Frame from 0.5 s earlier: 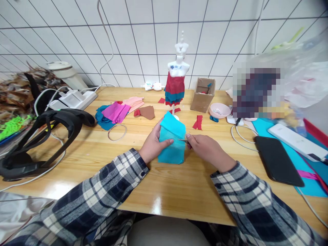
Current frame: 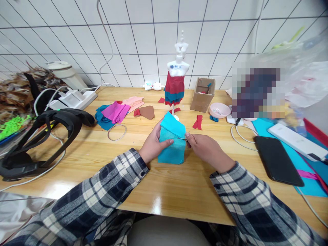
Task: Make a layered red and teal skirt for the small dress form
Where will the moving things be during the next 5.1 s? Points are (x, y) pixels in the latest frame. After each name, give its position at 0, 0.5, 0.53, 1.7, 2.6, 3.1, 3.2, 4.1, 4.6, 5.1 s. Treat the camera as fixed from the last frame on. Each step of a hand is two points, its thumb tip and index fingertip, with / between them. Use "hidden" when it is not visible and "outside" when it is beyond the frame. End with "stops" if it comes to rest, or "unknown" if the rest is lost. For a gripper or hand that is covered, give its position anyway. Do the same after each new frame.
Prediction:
black thread snips: (185, 139) (185, 140) (185, 140) (184, 142) (182, 142) (185, 140) (185, 140) (185, 142) (192, 131) (188, 138)
left hand: (177, 141)/(170, 120) (177, 141)/(171, 120) (177, 141)/(171, 120) (178, 143)/(172, 120) (178, 145)/(173, 126) (178, 143)/(171, 121) (178, 143)/(170, 120) (180, 147)/(170, 118) (173, 144)/(179, 134) (176, 143)/(173, 130)
right hand: (186, 134)/(190, 147) (187, 134)/(189, 147) (187, 134)/(189, 147) (184, 136)/(187, 149) (183, 136)/(186, 148) (186, 134)/(188, 147) (187, 134)/(189, 148) (186, 135)/(189, 148) (187, 131)/(188, 137) (190, 130)/(192, 144)

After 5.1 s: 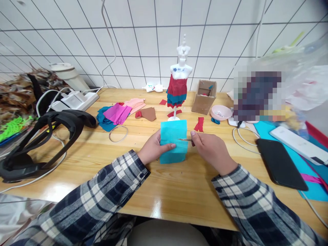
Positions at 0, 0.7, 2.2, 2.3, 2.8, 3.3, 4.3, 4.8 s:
long teal fabric piece: (174, 145) (176, 150) (177, 152) stops
black thread snips: (190, 140) (188, 142) (185, 145) (185, 145) (185, 145) (185, 145) (183, 145) (182, 145)
left hand: (178, 145)/(175, 132) (180, 147)/(179, 135) (181, 150)/(178, 138) stops
right hand: (192, 132)/(194, 146) (190, 135)/(193, 148) (188, 138)/(190, 149) (188, 138)/(190, 149) (187, 138)/(191, 149) (187, 138)/(189, 150) (185, 139)/(189, 150) (183, 140)/(187, 150)

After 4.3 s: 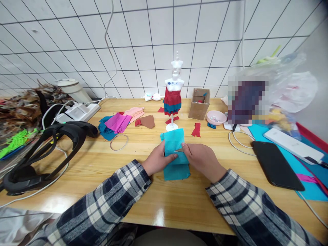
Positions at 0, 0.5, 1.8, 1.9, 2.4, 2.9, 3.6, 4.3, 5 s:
long teal fabric piece: (176, 158) (176, 158) (176, 160) (176, 160) (178, 161) (177, 162) (177, 162) (178, 163) (178, 165)

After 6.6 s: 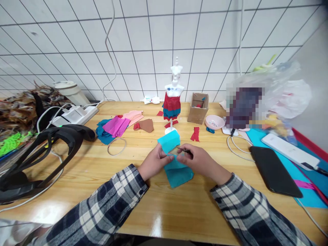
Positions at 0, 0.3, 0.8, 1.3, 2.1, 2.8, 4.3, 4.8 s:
long teal fabric piece: (178, 172) (175, 172) (174, 173) (177, 149) (177, 152) (175, 152) (172, 151) (171, 150)
small teal fabric offcut: (169, 141) (163, 131) (132, 119) (148, 122) stops
black thread snips: (187, 152) (185, 158) (182, 155) (190, 142) (195, 144) (198, 145) (206, 148) (206, 148)
left hand: (179, 157)/(176, 145) (163, 142)/(160, 141) (129, 125)/(127, 121) (181, 171)/(181, 162) (159, 156)/(159, 151) (167, 163)/(171, 159) (156, 157)/(157, 158) (155, 156)/(153, 156)
right hand: (178, 155)/(179, 157) (177, 166)/(178, 164) (176, 158)/(179, 159) (185, 144)/(188, 146) (192, 149)/(197, 145) (201, 146)/(200, 140) (180, 162)/(178, 159) (178, 157)/(180, 159)

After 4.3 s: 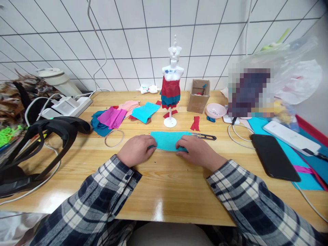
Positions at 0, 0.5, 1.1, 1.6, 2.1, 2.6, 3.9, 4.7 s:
left hand: (154, 148)/(156, 148) (154, 147)/(151, 147) (152, 144)/(149, 141) (181, 171)/(177, 146) (181, 172)/(177, 147) (179, 170)/(178, 148) (182, 172)/(180, 149) (182, 172)/(179, 149)
right hand: (178, 152)/(177, 149) (177, 147)/(179, 149) (177, 146)/(181, 148) (177, 145)/(181, 148) (179, 146)/(182, 148) (191, 147)/(191, 146) (190, 145)/(196, 147) (191, 159)/(185, 146)

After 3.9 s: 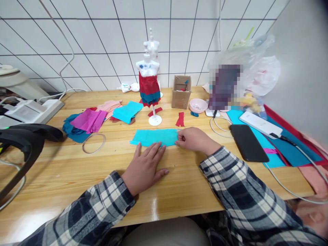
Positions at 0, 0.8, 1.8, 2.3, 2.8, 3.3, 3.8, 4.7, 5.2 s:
left hand: (169, 170)/(166, 147) (169, 170)/(165, 148) (154, 167)/(154, 145) (150, 147)/(147, 144) (145, 146)/(146, 145) (135, 147)/(133, 143) (128, 146)/(129, 146) (156, 165)/(153, 147) (156, 164)/(155, 147)
right hand: (176, 142)/(182, 143) (177, 156)/(171, 144) (173, 153)/(165, 149) (167, 154)/(159, 148) (156, 149)/(148, 148) (156, 150)/(148, 150) (157, 150)/(149, 150) (165, 150)/(156, 148) (173, 147)/(164, 147)

